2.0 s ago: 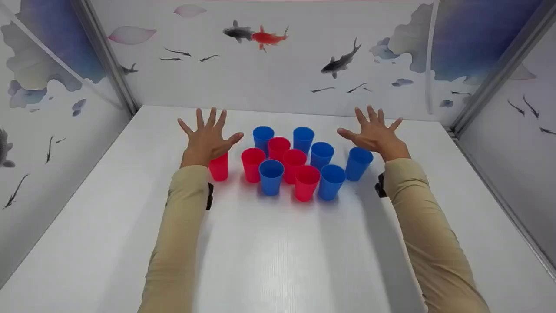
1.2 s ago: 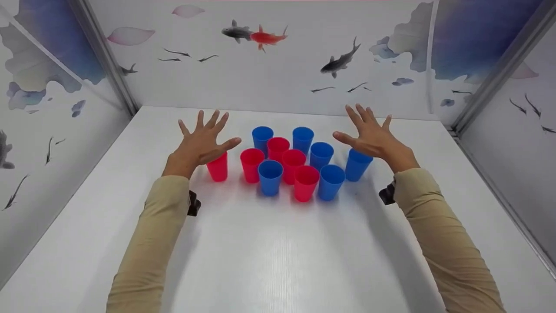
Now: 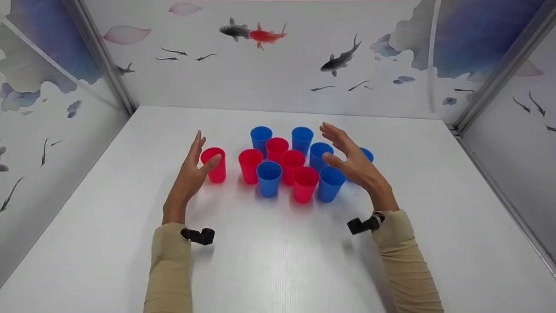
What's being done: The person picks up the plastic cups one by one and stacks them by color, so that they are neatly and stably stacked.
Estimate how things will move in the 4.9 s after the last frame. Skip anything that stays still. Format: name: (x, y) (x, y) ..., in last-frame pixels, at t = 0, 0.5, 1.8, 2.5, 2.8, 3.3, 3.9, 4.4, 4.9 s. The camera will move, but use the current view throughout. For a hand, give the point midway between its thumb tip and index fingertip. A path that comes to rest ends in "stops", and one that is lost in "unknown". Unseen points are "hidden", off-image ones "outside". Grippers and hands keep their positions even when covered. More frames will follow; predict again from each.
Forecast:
red plastic cup: (304, 185) (304, 185) (305, 185) (305, 175) (301, 164) (280, 142) (243, 138) (220, 139) (215, 142)
left hand: (217, 146) (217, 152) (220, 158) stops
right hand: (325, 141) (316, 159) (308, 178) (306, 168) (303, 158) (282, 134) (244, 129) (224, 133) (217, 135)

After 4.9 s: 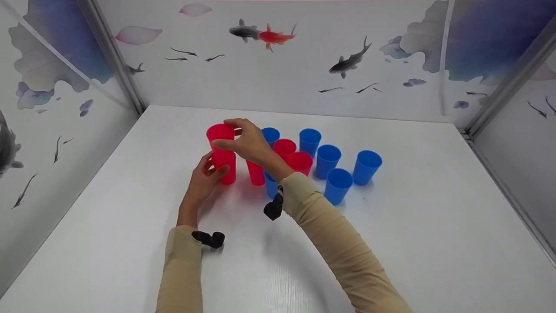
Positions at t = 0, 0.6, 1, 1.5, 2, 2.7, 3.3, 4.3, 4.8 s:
red plastic cup: (222, 143) (222, 154) stops
red plastic cup: (300, 164) (300, 164) (300, 164) (300, 164) (300, 164) (300, 164) (299, 171) (298, 164) (290, 148)
right hand: (225, 136) (226, 146) (232, 145) (265, 143) (294, 142) (301, 149) (302, 155) (300, 156) (293, 139)

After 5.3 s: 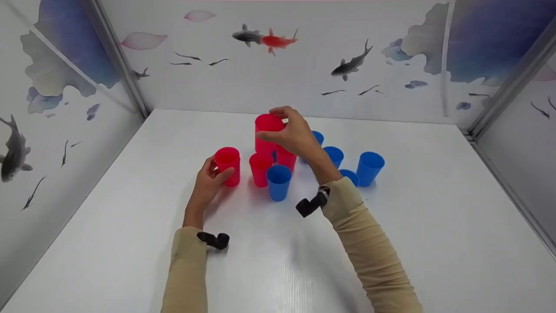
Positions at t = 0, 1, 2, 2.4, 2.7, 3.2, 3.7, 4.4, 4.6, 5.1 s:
red plastic cup: (268, 134) (223, 141) (227, 155) stops
red plastic cup: (261, 170) (261, 170) (261, 170) (261, 170) (261, 170) (260, 170) (257, 161) (248, 132) (241, 130) (228, 134)
right hand: (270, 125) (225, 133) (253, 144) (263, 149) (263, 154) (263, 161) (259, 154) (249, 126) (243, 124) (232, 124)

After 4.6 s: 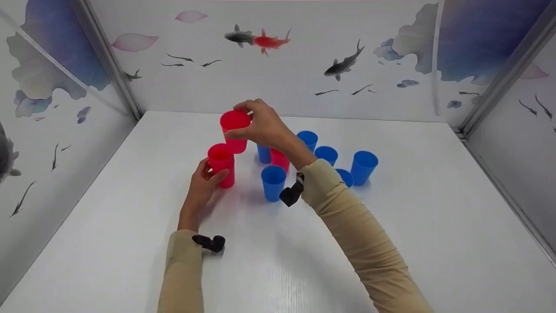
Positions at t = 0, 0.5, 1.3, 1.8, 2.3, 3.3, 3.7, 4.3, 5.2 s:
red plastic cup: (235, 131) (222, 135) (220, 152) stops
red plastic cup: (280, 161) (280, 161) (280, 161) (280, 161) (280, 161) (280, 161) (281, 154) (279, 152) (257, 122)
right hand: (237, 125) (226, 125) (241, 125) (265, 120) (287, 128) (288, 142) (285, 149) (284, 147) (261, 115)

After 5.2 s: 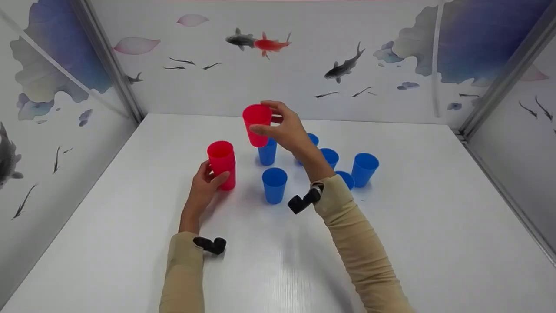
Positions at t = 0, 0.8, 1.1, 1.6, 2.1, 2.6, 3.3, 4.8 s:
red plastic cup: (258, 125) (219, 134) (221, 140) (219, 150) stops
right hand: (262, 118) (224, 127) (225, 132) (232, 138) (253, 139) (296, 136) (341, 132) (367, 161)

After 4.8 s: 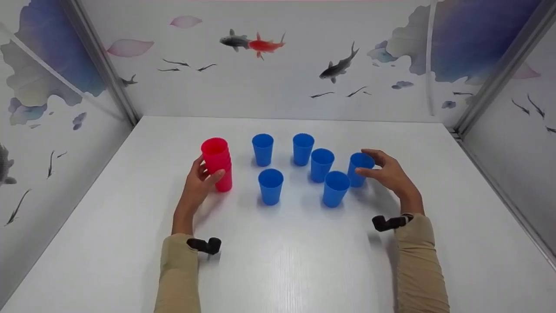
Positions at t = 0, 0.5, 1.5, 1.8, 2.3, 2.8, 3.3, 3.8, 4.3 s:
blue plastic cup: (270, 186) (270, 186) (270, 186) (270, 186) (270, 186) (270, 186) (272, 186) (275, 182) (295, 174)
left hand: (220, 162) (202, 141) (253, 146) (265, 155) (272, 170) (276, 178) (277, 179) (279, 173) (298, 164)

